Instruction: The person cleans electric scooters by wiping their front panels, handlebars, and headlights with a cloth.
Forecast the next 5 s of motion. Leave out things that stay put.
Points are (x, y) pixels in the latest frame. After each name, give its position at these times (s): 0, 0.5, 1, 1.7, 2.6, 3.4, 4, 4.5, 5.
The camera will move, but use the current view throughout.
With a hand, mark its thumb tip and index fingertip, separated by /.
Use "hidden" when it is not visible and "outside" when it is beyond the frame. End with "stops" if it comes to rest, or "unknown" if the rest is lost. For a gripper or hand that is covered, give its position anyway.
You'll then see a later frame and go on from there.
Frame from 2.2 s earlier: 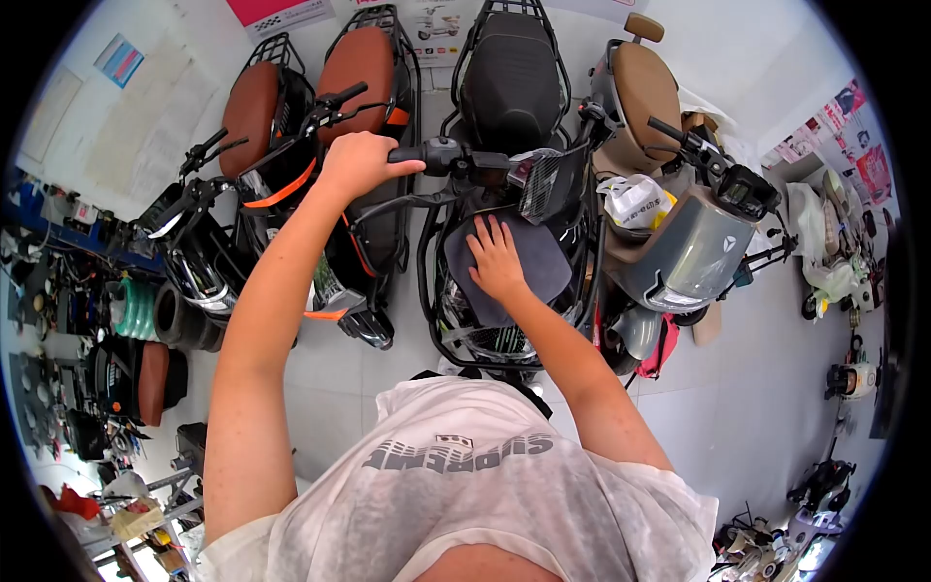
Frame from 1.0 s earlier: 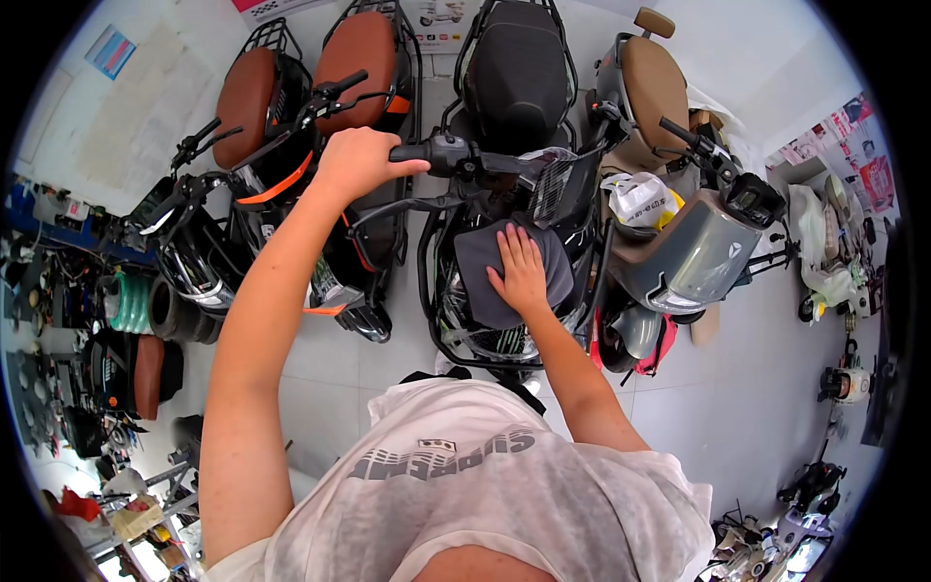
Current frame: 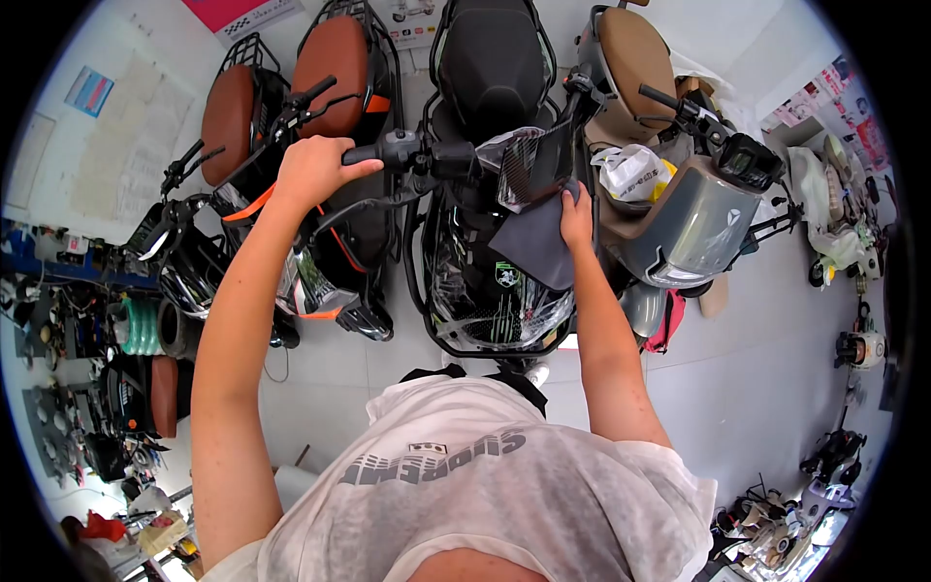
gray and yellow cleaning cloth: (541, 237) (538, 244) (535, 272) (533, 244) (532, 243) (519, 275) (483, 243) (472, 250) (499, 275)
right hand: (567, 191)/(581, 182) (570, 213)/(585, 208) (563, 256)/(583, 251) (536, 193)/(571, 176) (532, 197)/(574, 170) (491, 276)/(510, 243) (436, 235)/(433, 197) (431, 273)/(425, 247) (473, 288)/(464, 259)

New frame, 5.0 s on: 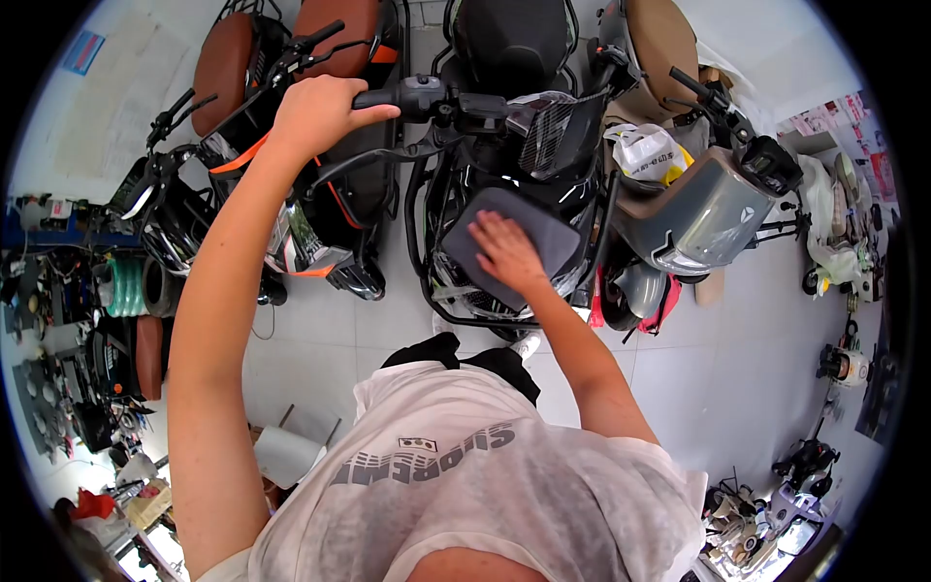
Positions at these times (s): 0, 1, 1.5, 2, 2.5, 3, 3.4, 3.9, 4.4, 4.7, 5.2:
gray and yellow cleaning cloth: (511, 244) (554, 272) (510, 229) (470, 240) (500, 283) (538, 289) (551, 273) (575, 235) (605, 228) (637, 231) (655, 226)
right hand: (481, 256)/(474, 224) (584, 247)/(590, 245) (472, 237)/(478, 199) (432, 258)/(426, 238) (475, 304)/(458, 283) (517, 307)/(527, 282) (567, 253)/(592, 242) (577, 211)/(604, 200) (643, 229)/(642, 219) (661, 239)/(672, 228) (674, 223)/(679, 209)

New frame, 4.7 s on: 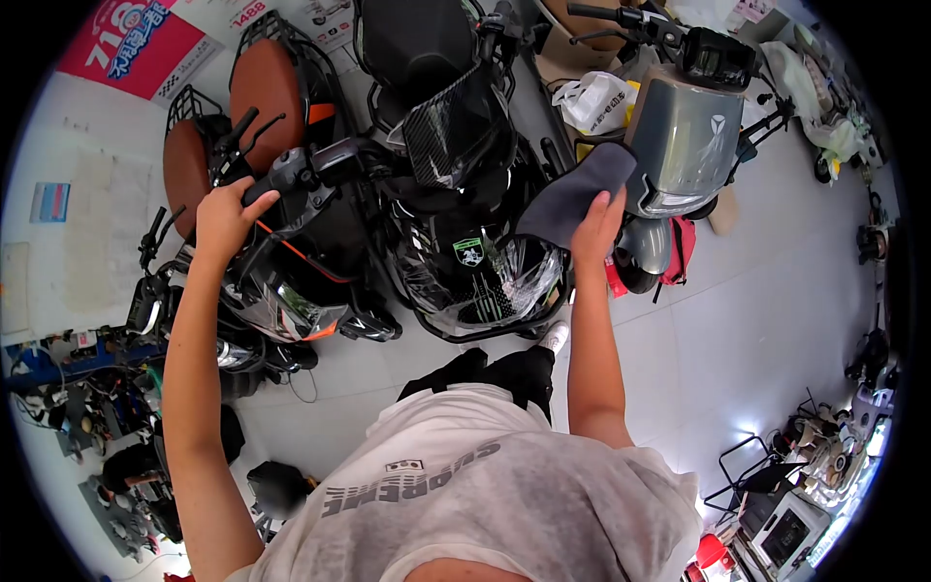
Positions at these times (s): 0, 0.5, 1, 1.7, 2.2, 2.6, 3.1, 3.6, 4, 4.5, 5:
gray and yellow cleaning cloth: (577, 195) (600, 180) (564, 173) (549, 171) (556, 185) (569, 232) (567, 232) (564, 265) (565, 276) (552, 311) (528, 329)
left hand: (277, 193)/(251, 196) (274, 193)/(250, 195) (277, 195)/(249, 200) (276, 194)/(251, 195) (288, 198)/(265, 191) (480, 209)/(420, 212) (485, 207)/(422, 211) (484, 207)/(423, 211) (483, 207)/(423, 212) (485, 209)/(423, 212) (475, 213)/(431, 210)
right hand: (605, 192)/(618, 175) (616, 168)/(621, 150) (572, 156)/(577, 134) (542, 155)/(552, 138) (543, 163)/(552, 151) (560, 205)/(567, 196) (563, 232)/(574, 220) (556, 272)/(570, 260) (556, 275)/(568, 260) (552, 294)/(554, 296) (532, 316)/(524, 322)

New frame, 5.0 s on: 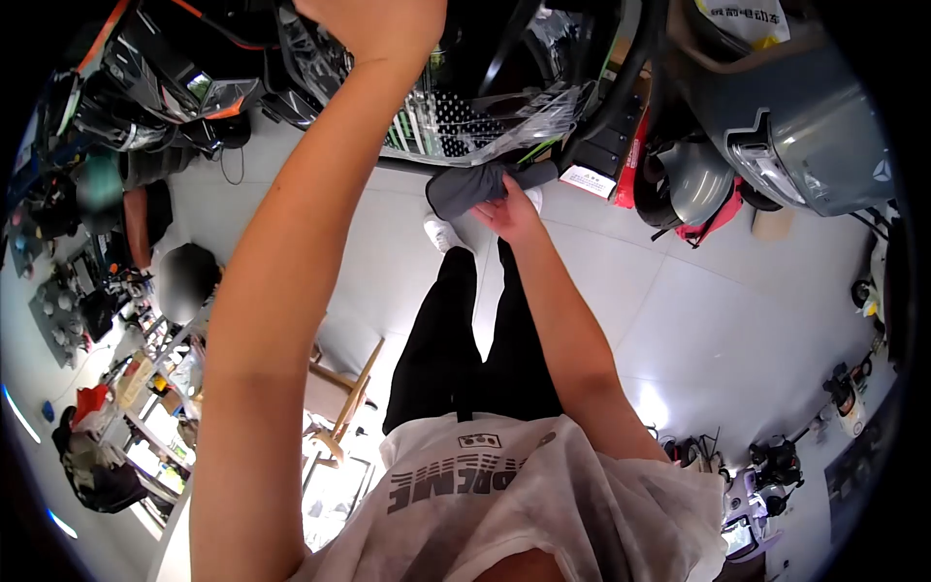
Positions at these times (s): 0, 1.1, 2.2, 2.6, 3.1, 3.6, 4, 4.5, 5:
gray and yellow cleaning cloth: (484, 186) (439, 172) (417, 168) (418, 162) (397, 158) (328, 130) (304, 62) (301, 76) outside
left hand: outside (410, 156)/(398, 168) (385, 146)/(364, 161) (383, 147)/(371, 153) (361, 143)/(345, 143) (298, 92)/(298, 80) (294, 43)/(297, 48) (288, 30)/(291, 28) outside
right hand: (499, 172)/(483, 174) (493, 173)/(503, 195) (511, 199)/(504, 211) (622, 135)/(596, 133) outside outside unknown

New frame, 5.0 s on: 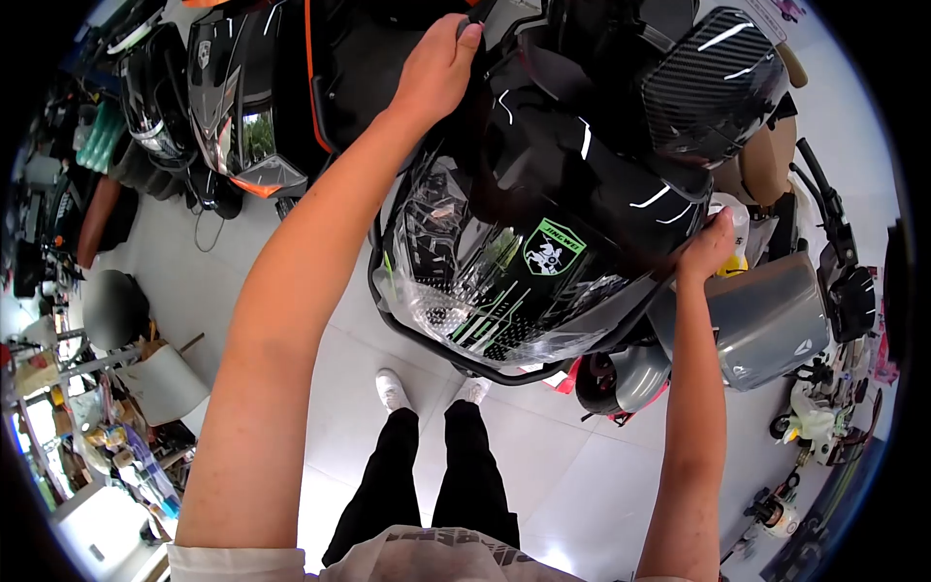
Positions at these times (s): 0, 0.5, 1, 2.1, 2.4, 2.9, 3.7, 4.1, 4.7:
gray and yellow cleaning cloth: (454, 65) (452, 55) (444, 66) (395, 161) (394, 165) (387, 175) (379, 199) (369, 240) (375, 283)
left hand: (476, 30)/(474, 21) (476, 38)/(451, 36) (471, 42)/(445, 42) (424, 129)/(413, 136) (415, 131)/(404, 138) (403, 145)/(397, 150) (386, 176)/(388, 194) (372, 237)/(370, 238) (385, 282)/(371, 284)
right hand: (726, 211)/(704, 223) (726, 211)/(705, 223) (729, 211)/(708, 223) (731, 210)/(715, 213) (731, 209)/(724, 204) (734, 207)/(721, 208) (734, 204)/(724, 207) (737, 204)/(732, 202) (740, 201)/(726, 210)

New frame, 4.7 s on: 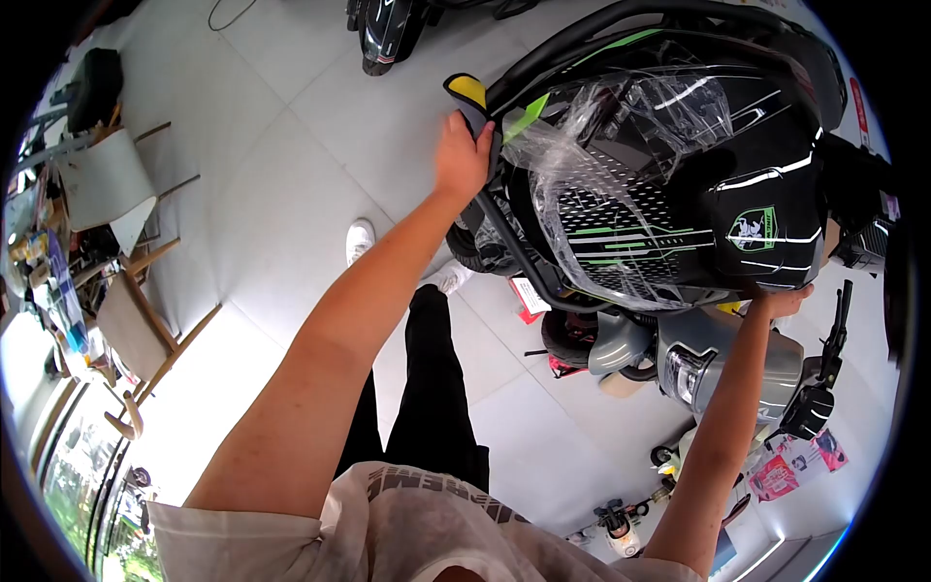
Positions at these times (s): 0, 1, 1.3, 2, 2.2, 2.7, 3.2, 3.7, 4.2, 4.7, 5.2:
gray and yellow cleaning cloth: (473, 119) (176, 361) (160, 360) hidden hidden hidden hidden hidden hidden hidden hidden
left hand: (491, 125)/(464, 118) (156, 334)/(157, 330) (135, 328)/(139, 327) unknown
right hand: (813, 287)/(791, 280) (523, 419)/(523, 424) (504, 372)/(503, 358) (536, 45)/(532, 56) outside unknown

